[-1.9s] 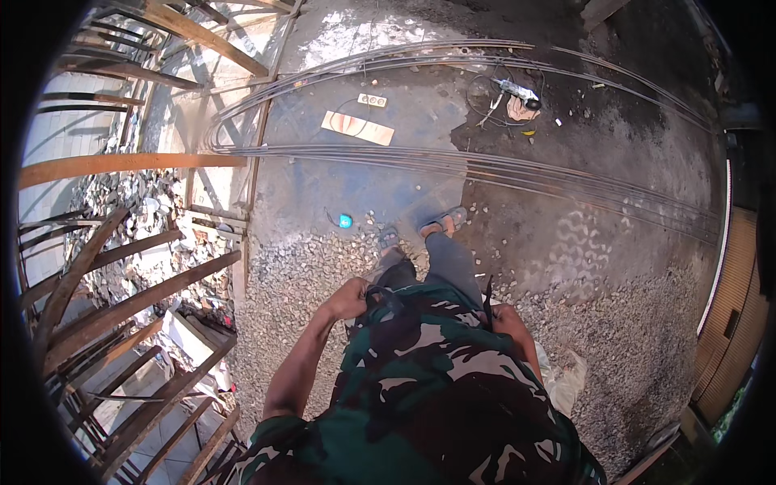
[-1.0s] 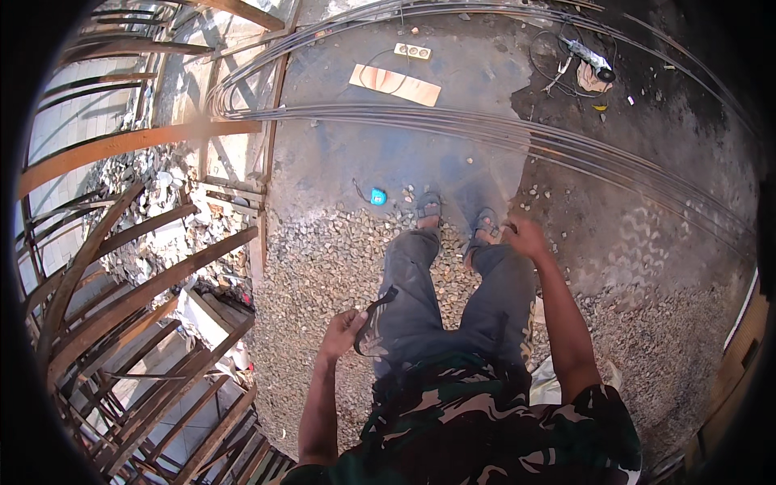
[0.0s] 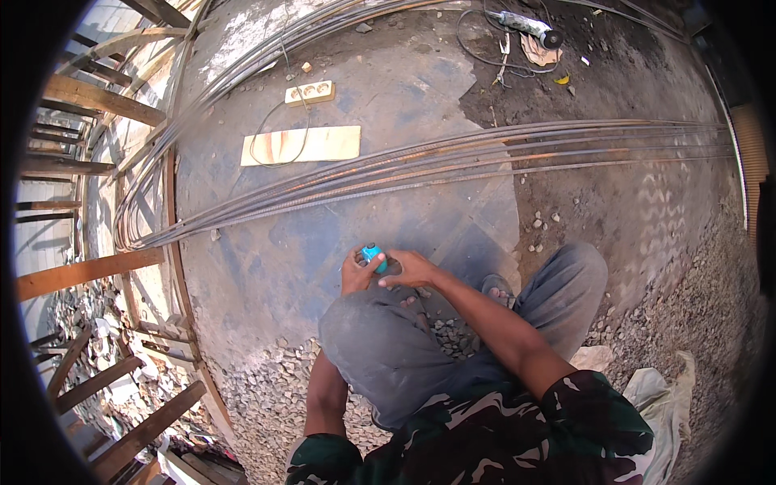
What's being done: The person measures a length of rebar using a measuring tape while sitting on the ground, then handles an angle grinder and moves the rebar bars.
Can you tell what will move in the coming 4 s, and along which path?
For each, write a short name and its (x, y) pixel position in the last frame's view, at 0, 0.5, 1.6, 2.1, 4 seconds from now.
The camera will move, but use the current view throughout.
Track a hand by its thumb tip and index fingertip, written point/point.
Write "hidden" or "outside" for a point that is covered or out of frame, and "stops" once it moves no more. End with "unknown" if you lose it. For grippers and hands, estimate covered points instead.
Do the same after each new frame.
turquoise tape measure: (372, 257) (322, 273) (307, 290) stops
light wooden board: (301, 145) (301, 145) (286, 140) (437, 115) (402, 195)
left hand: (383, 255)/(363, 244) (339, 276)/(310, 266) (367, 258)/(320, 228) (369, 260)/(319, 231) (362, 185)/(356, 167)
right hand: (383, 277)/(387, 254) (422, 253)/(428, 246) (343, 149)/(326, 112) (484, 158)/(493, 110) (402, 249)/(425, 220)

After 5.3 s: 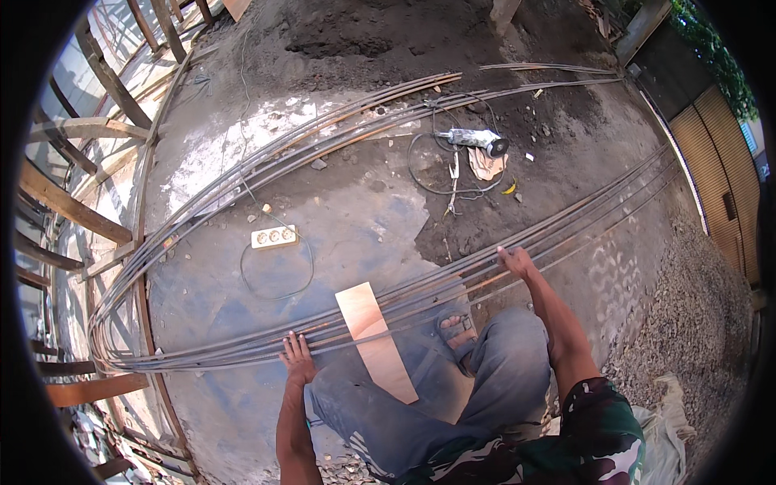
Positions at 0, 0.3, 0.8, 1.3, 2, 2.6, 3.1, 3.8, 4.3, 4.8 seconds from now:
corded angle grinder: (477, 139) (477, 139) (483, 140) (496, 152) (462, 184) (368, 252) (319, 263) (370, 274) (416, 284) (480, 290)
left hand: (329, 368)/(297, 336) (317, 379)/(291, 346) (291, 436)/(266, 427) (292, 427)/(277, 424) (428, 286)/(431, 258) (372, 306)/(397, 271) (344, 308)/(355, 274) (387, 313)/(397, 286) (427, 333)/(427, 291) (443, 337)/(442, 302)
right hand: (495, 248)/(500, 260) (462, 176)/(465, 184) (458, 126)/(472, 131) (483, 159)/(506, 155) (492, 284)/(503, 200) (397, 352)/(406, 255) (323, 344)/(309, 284) (382, 344)/(384, 295) (440, 325)/(456, 287) (447, 326)/(466, 300)

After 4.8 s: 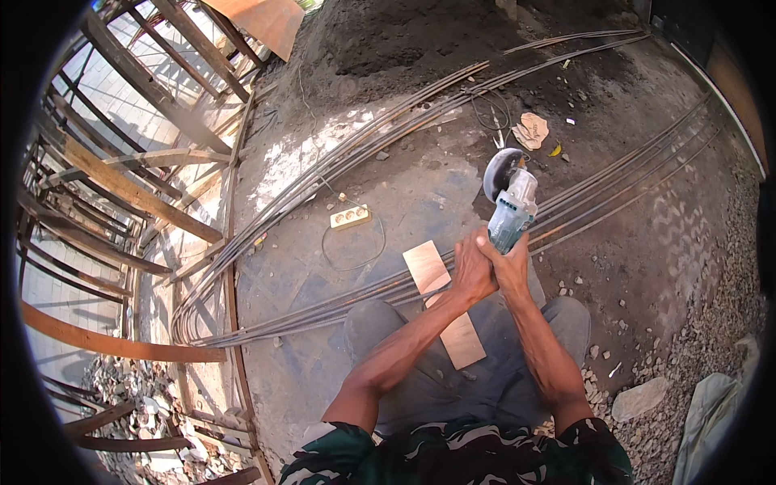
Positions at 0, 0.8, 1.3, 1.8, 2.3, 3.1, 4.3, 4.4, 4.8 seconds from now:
corded angle grinder: (510, 209) (596, 217) (540, 224) (522, 224) (553, 224) (525, 303) (523, 305) (519, 304) (523, 299)
left hand: (493, 268)/(485, 232) (314, 307)/(306, 291) (321, 334)/(319, 324) (511, 312)/(495, 265) (542, 310)/(521, 271) (518, 351)/(520, 333) (460, 265)/(461, 255) (466, 256)/(465, 250) (504, 328)/(509, 324)
right hand: (482, 239)/(504, 224) (585, 226)/(572, 216) (548, 223)/(535, 217) (528, 236)/(535, 222) (581, 233)/(553, 221) (514, 304)/(513, 310) (507, 310)/(527, 317) (513, 307)/(534, 315) (535, 216)/(526, 223)

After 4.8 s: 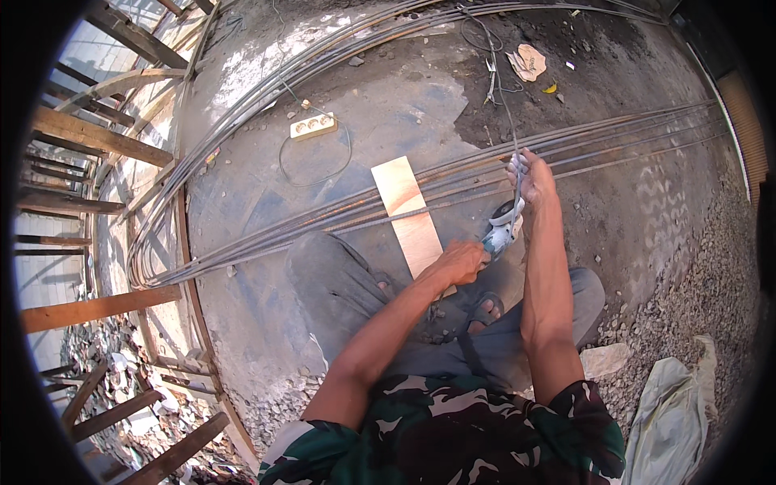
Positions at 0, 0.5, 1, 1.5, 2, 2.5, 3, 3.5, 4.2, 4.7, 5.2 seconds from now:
corded angle grinder: (500, 234) (485, 249) stops
white three-socket power strip: (313, 126) (313, 126) (313, 126) (313, 126) (313, 126) (313, 126) (313, 126) (317, 144) (315, 148) (318, 147) (302, 140)
left hand: (479, 264)/(484, 260) (423, 94)/(452, 111) (484, 221)/(484, 209) (400, 110)/(411, 120) (280, 57)/(288, 57) (433, 164)/(426, 159) (300, 161)/(291, 144) (318, 168)/(308, 153) (321, 167)/(309, 156) (319, 168)/(309, 159) (301, 158)/(287, 152)
right hand: (527, 148)/(515, 154) (477, 228)/(468, 216) (479, 129)/(471, 140) (450, 262)/(447, 251) (484, 203)/(484, 199) (431, 114)/(416, 126) (450, 124)/(453, 127) (344, 141)/(351, 137) (320, 146)/(322, 144) (321, 152)/(324, 151) (515, 195)/(525, 204)

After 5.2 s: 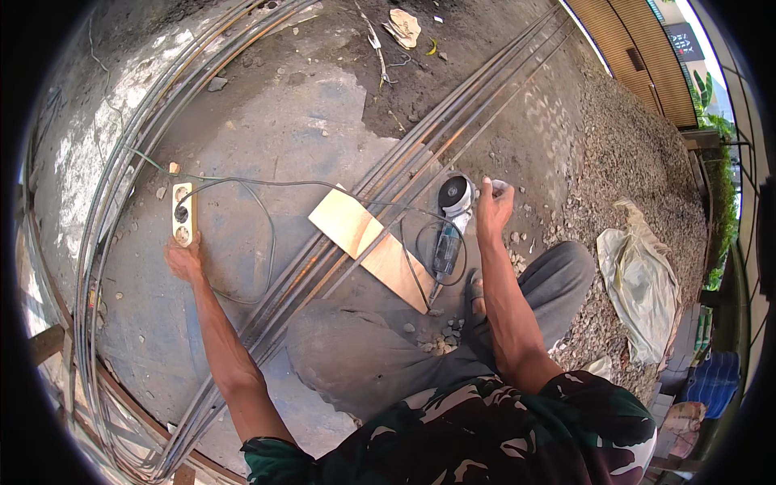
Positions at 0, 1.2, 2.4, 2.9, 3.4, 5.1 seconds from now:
corded angle grinder: (451, 224) (594, 158) (593, 160) (580, 146) (599, 165) (412, 265)
white three-socket power strip: (183, 215) (156, 238) stops
left hand: (192, 237)/(173, 239) (463, 215)/(487, 158) unknown
right hand: (473, 182)/(481, 186) (584, 151)/(575, 145) (605, 150)/(586, 136) (582, 136)/(560, 125) (602, 155)/(580, 136) (453, 232)/(395, 244)

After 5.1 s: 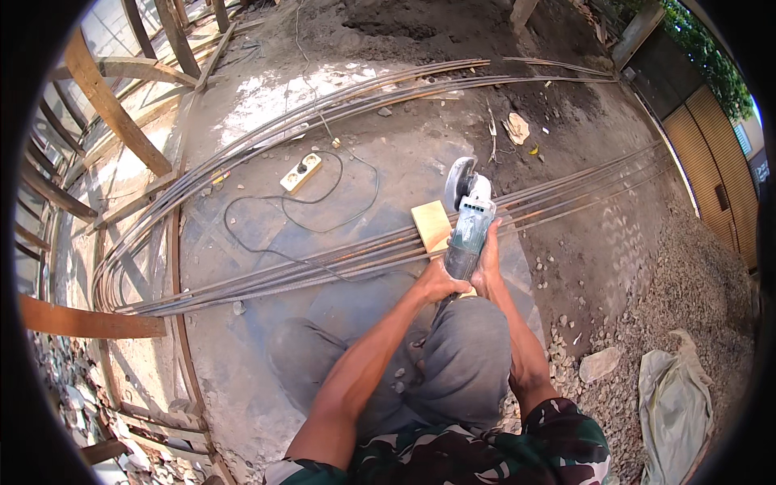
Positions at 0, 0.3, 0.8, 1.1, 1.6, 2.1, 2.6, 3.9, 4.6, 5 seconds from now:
corded angle grinder: (469, 221) (498, 243) (520, 268) (518, 267) (498, 270) (493, 266) (493, 264) (489, 257) (491, 261) (492, 265)
left hand: (470, 288)/(465, 263) (489, 295)/(475, 280) (504, 320)/(492, 303) (434, 285)/(434, 270) (412, 296)/(409, 291) (398, 268)/(394, 265) stops
right hand: (502, 219)/(463, 219) (520, 243)/(494, 243) (508, 271)/(522, 266) (508, 277)/(519, 260) (494, 280)/(505, 259) (488, 277)/(501, 250) (488, 275)/(501, 247) (485, 270)/(498, 240) (489, 274)/(500, 249) (491, 277)/(501, 250)

